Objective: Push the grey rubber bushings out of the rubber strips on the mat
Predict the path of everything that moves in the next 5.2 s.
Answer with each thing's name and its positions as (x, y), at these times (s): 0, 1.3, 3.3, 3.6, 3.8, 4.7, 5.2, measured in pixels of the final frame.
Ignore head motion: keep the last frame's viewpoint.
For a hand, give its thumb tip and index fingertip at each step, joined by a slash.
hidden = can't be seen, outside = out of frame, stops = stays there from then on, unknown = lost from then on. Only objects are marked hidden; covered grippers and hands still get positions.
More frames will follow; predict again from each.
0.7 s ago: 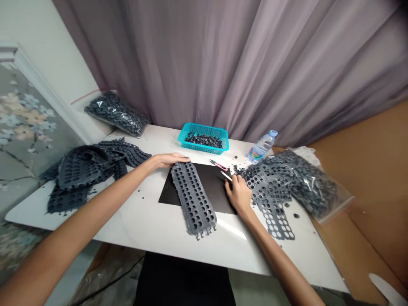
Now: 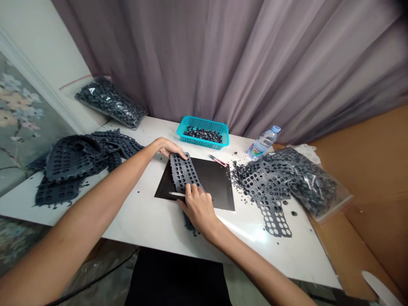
grey rubber strip with bushings: (187, 185) (198, 179) (206, 172) stops
white craft knife: (179, 195) (221, 161) (222, 172) stops
clear plastic water bottle: (263, 144) (263, 144) (263, 144) (263, 144) (263, 144) (256, 143) (222, 167)
blue bottle cap: (276, 129) (276, 129) (276, 129) (276, 129) (276, 129) (269, 129) (233, 154)
left hand: (188, 160)/(189, 162) (205, 172)/(207, 156) unknown
right hand: (183, 199)/(187, 192) (223, 162)/(225, 161) unknown

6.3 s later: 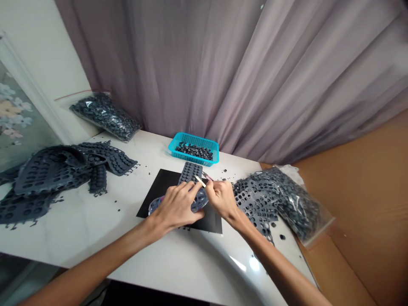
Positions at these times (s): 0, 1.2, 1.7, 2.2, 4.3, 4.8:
clear plastic water bottle: (178, 204) (169, 191) (164, 198) (154, 193) (151, 199) (151, 200)
blue bottle cap: hidden hidden (164, 179) hidden (148, 174) (151, 171)
left hand: (198, 206)/(202, 188) (178, 189)/(171, 173) (179, 195)/(166, 177) (169, 189)/(153, 171) (164, 179)/(165, 171) (144, 215)/(162, 191)
right hand: (208, 182)/(215, 201) (151, 170)/(178, 174) (160, 178)/(173, 182) unknown

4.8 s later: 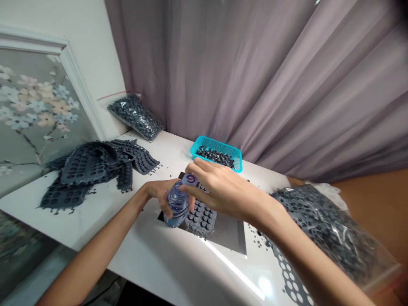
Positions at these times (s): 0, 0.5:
blue bottle cap: (190, 179) (247, 221)
left hand: (171, 220)/(188, 196) (194, 215)/(194, 199)
right hand: (185, 186)/(192, 182) (244, 221)/(246, 220)

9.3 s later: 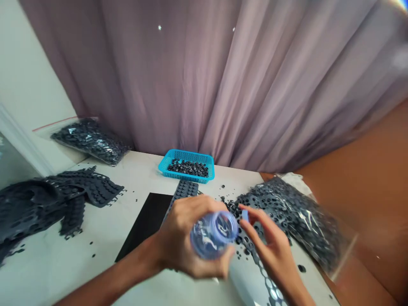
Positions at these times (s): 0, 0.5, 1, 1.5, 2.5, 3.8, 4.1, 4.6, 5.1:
clear plastic water bottle: (209, 236) (229, 182) (229, 167) (228, 169) (227, 169) (227, 169) (229, 170) stops
blue bottle cap: (245, 216) (243, 164) (239, 149) (237, 147) hidden (232, 153) (234, 155) stops
left hand: (226, 247)/(231, 220) (245, 181)/(241, 166) (244, 163)/(239, 155) (240, 164)/(236, 155) (238, 168)/(232, 154) (239, 168)/(233, 153) (238, 168)/(229, 155) (236, 169)/(230, 159) (232, 171)/(230, 161)
right hand: (245, 223)/(239, 208) (244, 170)/(241, 162) (240, 153)/(238, 148) (232, 155)/(235, 150) (229, 155)/(234, 153) (231, 153)/(230, 153) (232, 153)/(231, 152) stops

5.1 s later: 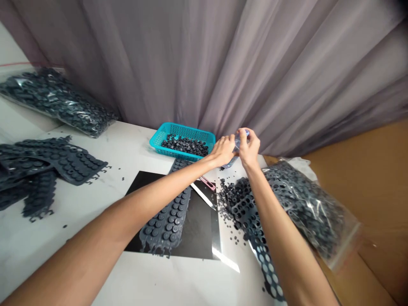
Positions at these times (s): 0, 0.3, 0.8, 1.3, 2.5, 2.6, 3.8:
grey rubber strip with bushings: (171, 206) (171, 206) (173, 203) (175, 199) stops
white craft knife: (202, 195) (202, 195) (199, 191) (216, 189) (225, 243) (224, 242) (222, 250)
left hand: (237, 151)/(236, 139) (239, 153)/(234, 135) (178, 212)/(181, 209) (179, 236)/(189, 203) (180, 228)/(186, 218) (180, 228)/(186, 221) (181, 229)/(185, 225)
right hand: (245, 129)/(240, 129) (241, 127)/(239, 126) (202, 201)/(202, 195) (209, 204)/(214, 206) (195, 227)/(195, 230) (195, 227)/(195, 230) (192, 234)/(192, 230)

